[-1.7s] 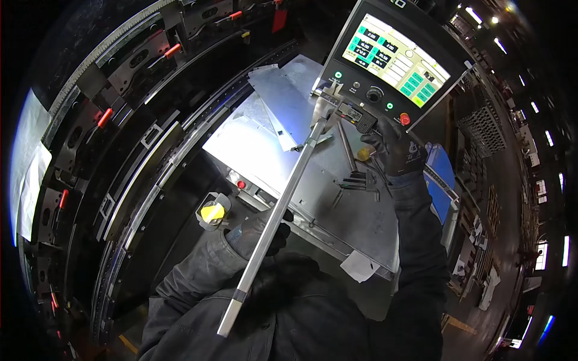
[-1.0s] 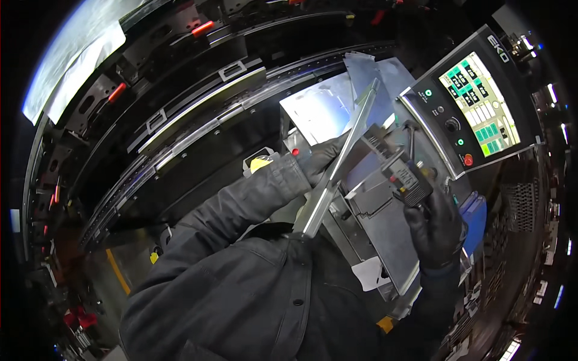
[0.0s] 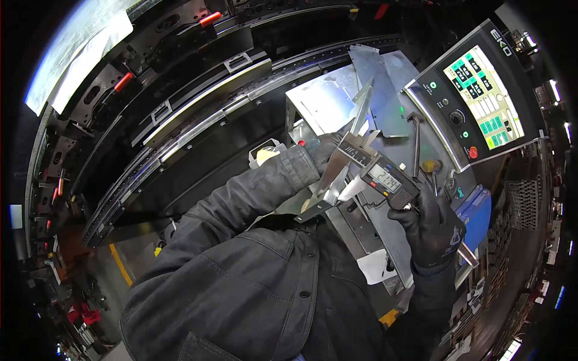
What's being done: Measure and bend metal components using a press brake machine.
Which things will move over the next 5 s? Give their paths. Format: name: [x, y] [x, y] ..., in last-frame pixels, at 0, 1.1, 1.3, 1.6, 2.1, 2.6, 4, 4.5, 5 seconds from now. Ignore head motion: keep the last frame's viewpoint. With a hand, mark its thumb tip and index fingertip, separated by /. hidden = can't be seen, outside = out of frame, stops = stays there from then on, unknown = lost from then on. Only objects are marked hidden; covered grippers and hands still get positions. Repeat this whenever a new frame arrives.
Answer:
flanged sheet metal panel: [348, 135] [338, 141] [339, 140] [338, 140] [336, 139] [336, 137] [322, 137] [344, 136] [358, 152]
digital caliper: [388, 181] [386, 182] [381, 183] [377, 183] [375, 181] [375, 176] [354, 176] [373, 180] [402, 180]
left hand: [352, 135]/[357, 140] [324, 110]/[349, 105] [341, 117]/[356, 118] [351, 137]/[352, 140] [338, 149]/[336, 153] [335, 157]/[330, 155] [327, 174]/[324, 159] [352, 150]/[357, 152] [353, 120]/[373, 132]
right hand: [395, 207]/[420, 179] [388, 208]/[415, 179] [384, 206]/[412, 177] [380, 208]/[408, 181] [383, 205]/[406, 182] [385, 200]/[407, 177] [381, 196]/[393, 172] [381, 201]/[403, 175] [396, 201]/[414, 178]

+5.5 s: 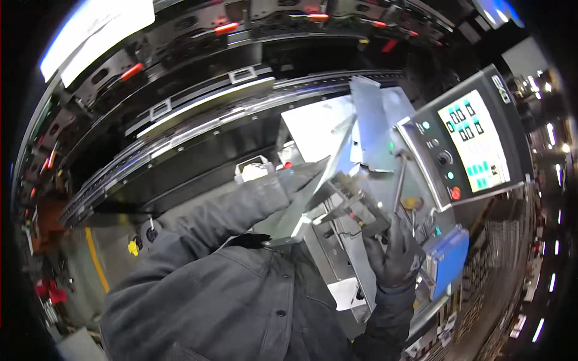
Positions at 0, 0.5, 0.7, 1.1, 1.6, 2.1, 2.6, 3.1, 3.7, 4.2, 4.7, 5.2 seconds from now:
flanged sheet metal panel: [321, 180] [292, 205] [293, 209] [299, 213] [295, 218] [297, 216] [296, 216] [291, 219] [288, 223] [291, 226] [287, 213] [293, 191]
digital caliper: [364, 213] [444, 174] [444, 176] [440, 183] [435, 186] [434, 183] [426, 175] [423, 175] [414, 175] [413, 175] [412, 179] [406, 173]
left hand: [335, 169]/[338, 166] [296, 193]/[312, 196] [292, 203]/[314, 202] [286, 210]/[315, 205] [287, 221]/[315, 199] [296, 216]/[313, 200] [299, 212]/[312, 202] [297, 207]/[308, 210] [295, 213]/[310, 209] [301, 216]/[311, 215] [286, 214]/[303, 217] [280, 201]/[284, 204]
right hand: [373, 234]/[390, 211] [429, 198]/[456, 187] [430, 200]/[457, 188] [428, 204]/[455, 193] [422, 205]/[450, 198] [420, 201]/[449, 195] [416, 194]/[442, 185] [414, 194]/[437, 185] [409, 194]/[430, 186] [406, 191]/[429, 185] [427, 199]/[420, 188] [410, 197]/[420, 187]

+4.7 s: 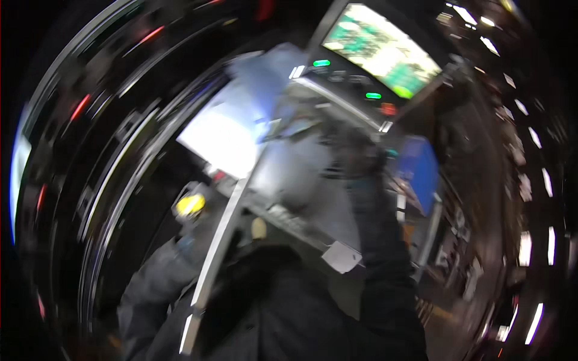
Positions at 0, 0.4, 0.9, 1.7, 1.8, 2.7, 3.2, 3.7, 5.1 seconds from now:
flanged sheet metal panel: [226, 224] [225, 199] [232, 211] [242, 228] [242, 228] [235, 217] [232, 211] [222, 154] [214, 167]
digital caliper: [321, 122] [312, 120] [310, 132] [326, 124] [326, 124] [361, 121] [367, 142] stops
left hand: [224, 226]/[242, 218] [220, 215]/[226, 214] [205, 223]/[216, 209] [249, 244]/[258, 214] [249, 244]/[258, 214] [237, 217]/[255, 210] [226, 221]/[227, 189] [230, 185]/[192, 151] [216, 193]/[187, 166]
right hand: [350, 130]/[337, 124] [334, 138]/[337, 123] [328, 140]/[329, 131] [336, 139]/[347, 125] [337, 140]/[346, 126] [353, 141]/[362, 128] [360, 151]/[369, 143] [318, 130]/[320, 101] [349, 104]/[362, 82]

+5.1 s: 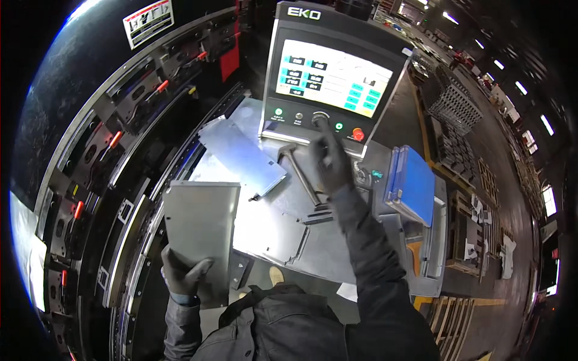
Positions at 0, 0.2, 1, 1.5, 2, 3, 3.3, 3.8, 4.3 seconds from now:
flanged sheet metal panel: [201, 236] [193, 245] [192, 262] [200, 262] [199, 264] [213, 272] [187, 270] [141, 249] [142, 254]
left hand: [207, 259]/[177, 239] [198, 263]/[172, 244] [196, 278]/[173, 260] [199, 278]/[179, 263] [194, 277]/[179, 263] [199, 278]/[184, 261] [138, 313]/[123, 309] [126, 287]/[130, 286] [128, 292]/[124, 292]
right hand: [316, 147]/[322, 119] [363, 130]/[370, 117] [372, 108]/[381, 94] [356, 135]/[366, 119] [355, 129]/[370, 114] [245, 233]/[239, 231] [215, 213]/[213, 218] [171, 199]/[174, 202] [157, 204]/[166, 208]

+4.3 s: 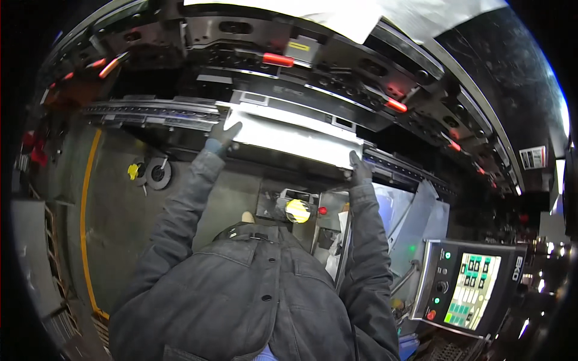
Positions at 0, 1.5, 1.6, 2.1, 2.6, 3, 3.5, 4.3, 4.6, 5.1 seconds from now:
flanged sheet metal panel: [294, 135] [300, 139] [300, 138] [303, 135] [298, 136] [301, 137] [303, 133] [311, 138] [299, 133] [304, 132]
left hand: [239, 122]/[231, 111] [247, 123]/[243, 127] [246, 122]/[242, 125] [244, 117]/[238, 116] [240, 116]/[237, 122] [242, 117]/[237, 119] [246, 113]/[239, 120] [247, 113]/[238, 109] [240, 115]/[235, 116] [241, 114]/[235, 114]
right hand: [355, 148]/[350, 155] [361, 150]/[357, 160] [361, 149]/[357, 159] [365, 151]/[361, 161] [359, 146]/[354, 157] [361, 148]/[358, 160] [367, 144]/[364, 157] [373, 149]/[368, 157] [359, 146]/[358, 156] [364, 143]/[362, 157]

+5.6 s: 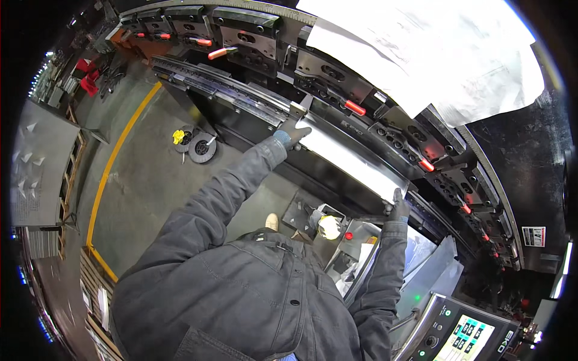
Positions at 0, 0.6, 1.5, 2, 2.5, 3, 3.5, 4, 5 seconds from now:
flanged sheet metal panel: [352, 161] [347, 157] [352, 160] [359, 157] [361, 151] [352, 154] [346, 209] [344, 246] [359, 276]
left hand: [310, 125]/[303, 130] [305, 123]/[299, 123] [306, 126]/[299, 124] [309, 113]/[304, 121] [301, 94]/[299, 104] [304, 122]/[303, 121] [305, 151]/[310, 137] [354, 232]/[359, 234] [354, 272]/[350, 273]
right hand: [400, 184]/[395, 196] [393, 183]/[389, 194] [399, 185]/[393, 197] [417, 181]/[404, 187] [425, 184]/[414, 182] [409, 190]/[404, 188] [376, 268]/[374, 265] [336, 312]/[350, 303] [369, 360]/[379, 360]

